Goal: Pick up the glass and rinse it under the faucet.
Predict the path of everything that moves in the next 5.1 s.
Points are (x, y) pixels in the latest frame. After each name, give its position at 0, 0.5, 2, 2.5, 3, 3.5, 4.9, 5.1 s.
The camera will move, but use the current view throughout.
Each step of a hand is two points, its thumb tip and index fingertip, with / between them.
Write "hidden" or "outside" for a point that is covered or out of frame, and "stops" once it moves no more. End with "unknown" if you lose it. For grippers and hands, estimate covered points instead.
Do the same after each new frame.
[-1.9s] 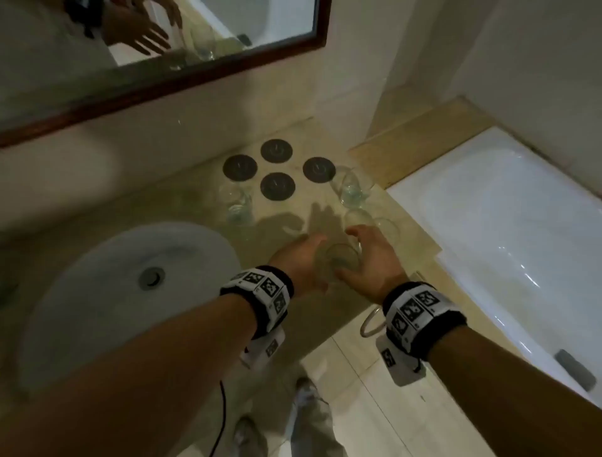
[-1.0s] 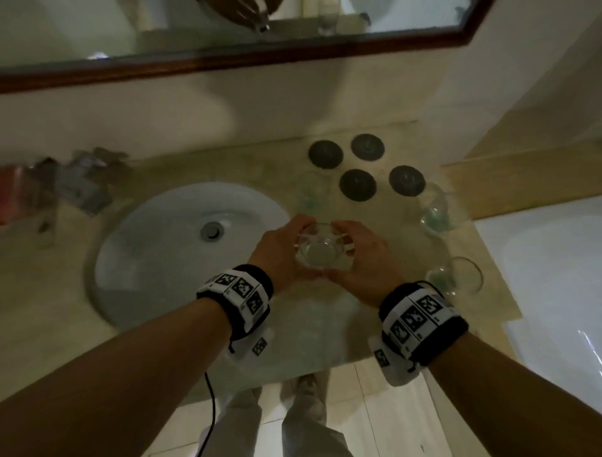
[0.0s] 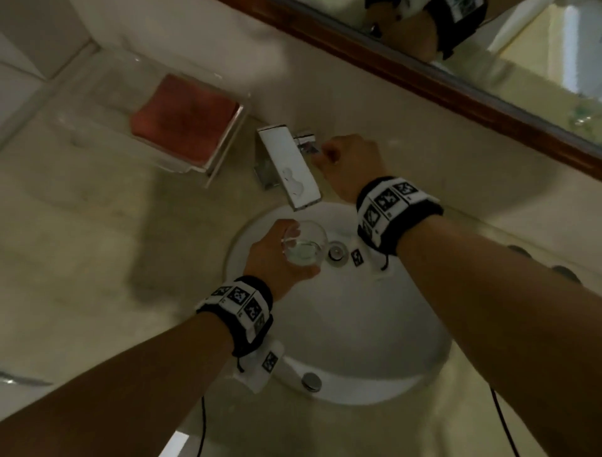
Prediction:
clear drinking glass: (304, 245) (297, 236) (298, 249) (303, 242) (298, 237) (298, 238) (335, 304) (402, 345)
left hand: (321, 268)/(299, 228) (320, 257)/(295, 224) (296, 219)/(298, 240) (320, 230)/(302, 226) (291, 211)/(301, 225) (312, 235)/(299, 232) (368, 284)/(330, 298) (448, 344)/(400, 311)
right hand: (315, 152)/(318, 159) (323, 149)/(327, 159) (320, 145)/(324, 154) (325, 175)/(327, 167) (287, 238)/(289, 234) (324, 235)/(319, 225) (370, 248)/(375, 240) (431, 315)/(436, 305)

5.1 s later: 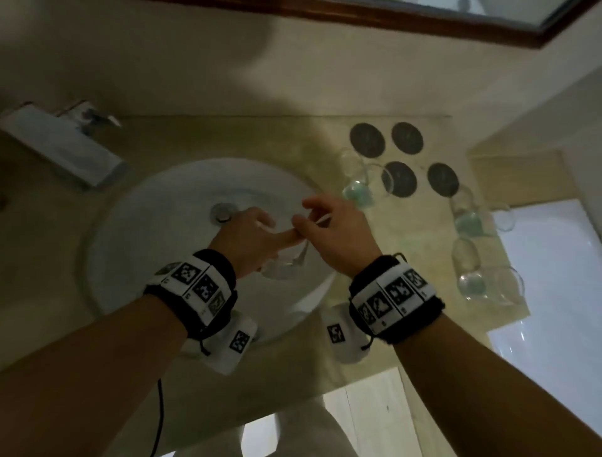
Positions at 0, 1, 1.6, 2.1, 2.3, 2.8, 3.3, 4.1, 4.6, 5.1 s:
clear drinking glass: (286, 253) (426, 269) (425, 270) (425, 270) (425, 270) hidden hidden hidden hidden hidden
clear drinking glass: (489, 285) (555, 302) (533, 293) outside (570, 182) (180, 196) (128, 217) (120, 195) (132, 198) (164, 236)
chrome faucet lever: (104, 119) (104, 119) (104, 119) (104, 119) (104, 119) (104, 119) (103, 119) (116, 113) stops
left hand: (312, 227)/(279, 227) (447, 295)/(439, 239) (505, 311)/(500, 269) (573, 268)/(563, 208) (532, 217)/(507, 149) (229, 216)/(172, 170) (182, 223)/(136, 209) (167, 207)/(123, 191) (161, 207)/(132, 194) (141, 207)/(171, 240)
right hand: (294, 213)/(301, 203) (516, 287)/(524, 274) (499, 299)/(509, 275) (549, 258)/(571, 206) (511, 207)/(527, 144) (214, 205)/(190, 153) (112, 128)/(133, 133) (172, 176)/(150, 154) (150, 234)/(143, 187) (147, 225)/(174, 244)

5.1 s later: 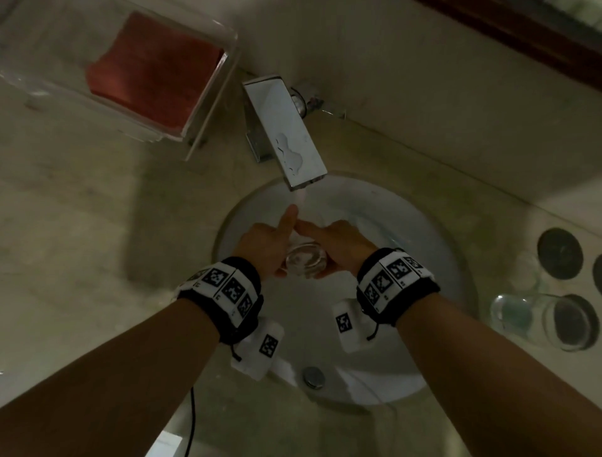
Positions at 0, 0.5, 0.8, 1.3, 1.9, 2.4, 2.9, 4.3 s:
clear drinking glass: (306, 251) (305, 222) (304, 221) (304, 219) (303, 214) (307, 245) (300, 267) (506, 373)
left hand: (295, 205)/(297, 244) (300, 199)/(304, 204) (322, 217)/(301, 197) (297, 219)/(303, 206) (321, 236)/(302, 189) (316, 225)/(304, 242) (310, 241)/(290, 266) outside
right hand: (290, 224)/(299, 251) (309, 206)/(301, 213) (308, 190)/(301, 200) (314, 191)/(301, 197) (316, 222)/(311, 194) (320, 203)/(325, 196) (337, 122)/(351, 105) outside

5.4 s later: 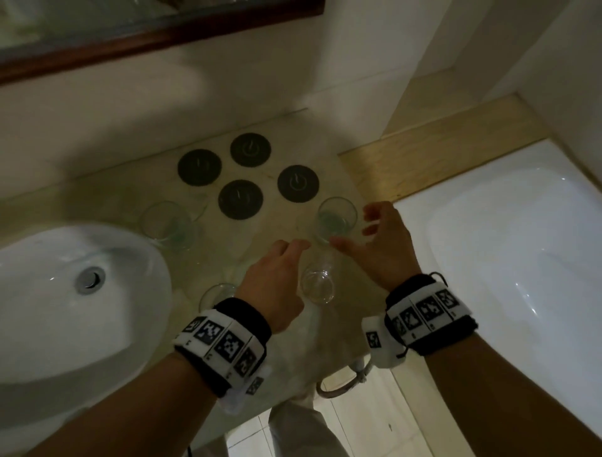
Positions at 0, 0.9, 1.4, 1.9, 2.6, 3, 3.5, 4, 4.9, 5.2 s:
clear drinking glass: (334, 219) (99, 205) outside outside outside outside outside outside outside outside
left hand: (297, 299)/(308, 241) (127, 285)/(80, 204) outside outside outside outside outside outside outside outside
right hand: (329, 238)/(362, 209) (85, 250)/(106, 168) outside outside outside outside outside outside outside outside

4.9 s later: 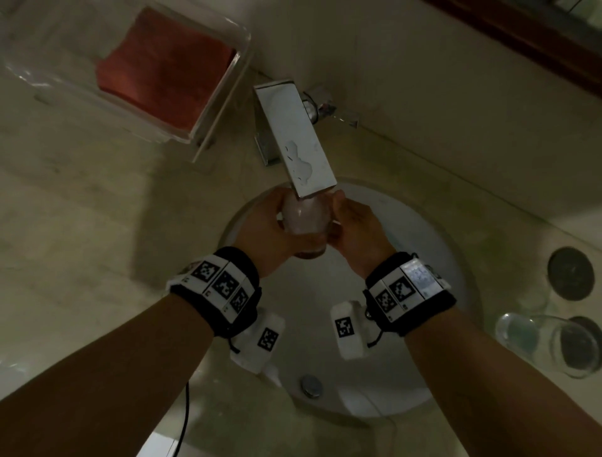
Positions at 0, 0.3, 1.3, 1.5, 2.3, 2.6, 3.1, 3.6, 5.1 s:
clear drinking glass: (306, 222) (303, 219) (347, 264) (429, 305) outside outside outside outside hidden
clear drinking glass: (543, 341) (543, 341) (543, 341) (543, 341) (543, 341) (543, 341) (553, 336) (525, 320) (306, 232)
left hand: (332, 237)/(307, 198) (323, 245)/(298, 201) (356, 303)/(338, 241) (451, 367)/(442, 272) outside outside (598, 388)/(598, 340) (563, 372)/(559, 311) (321, 258)/(302, 220)
right hand: (335, 194)/(309, 203) (348, 167)/(352, 150) (372, 226)/(376, 213) (461, 297)/(442, 299) outside outside outside outside (334, 130)/(345, 138)

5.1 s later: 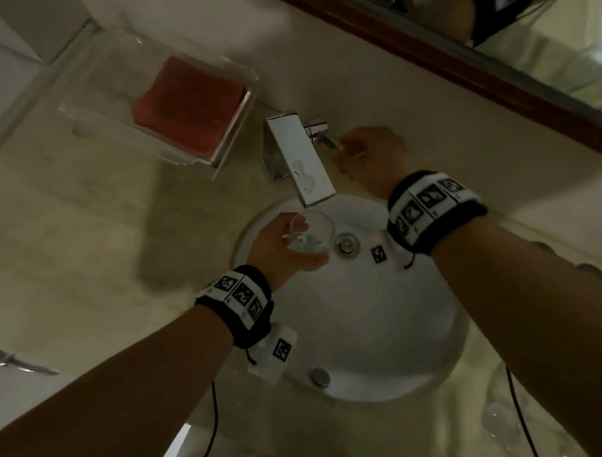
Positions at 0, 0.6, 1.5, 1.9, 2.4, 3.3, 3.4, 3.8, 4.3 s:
clear drinking glass: (309, 236) (306, 218) (308, 239) (309, 247) (312, 223) (310, 224) (311, 231) (313, 233) (306, 233)
left hand: (325, 257)/(306, 226) (322, 236)/(302, 203) (311, 216)/(311, 228) (304, 218)/(311, 243) (322, 244)/(303, 205) (324, 238)/(304, 205) (321, 226)/(311, 211) (320, 208)/(322, 215) (321, 210)/(315, 220)
right hand: (332, 150)/(340, 155) (340, 212)/(338, 182) (301, 228)/(305, 230) (304, 216)/(307, 243) (310, 246)/(315, 207) (308, 234)/(315, 208) (309, 219)/(315, 215) (325, 211)/(313, 228) (338, 186)/(346, 178)

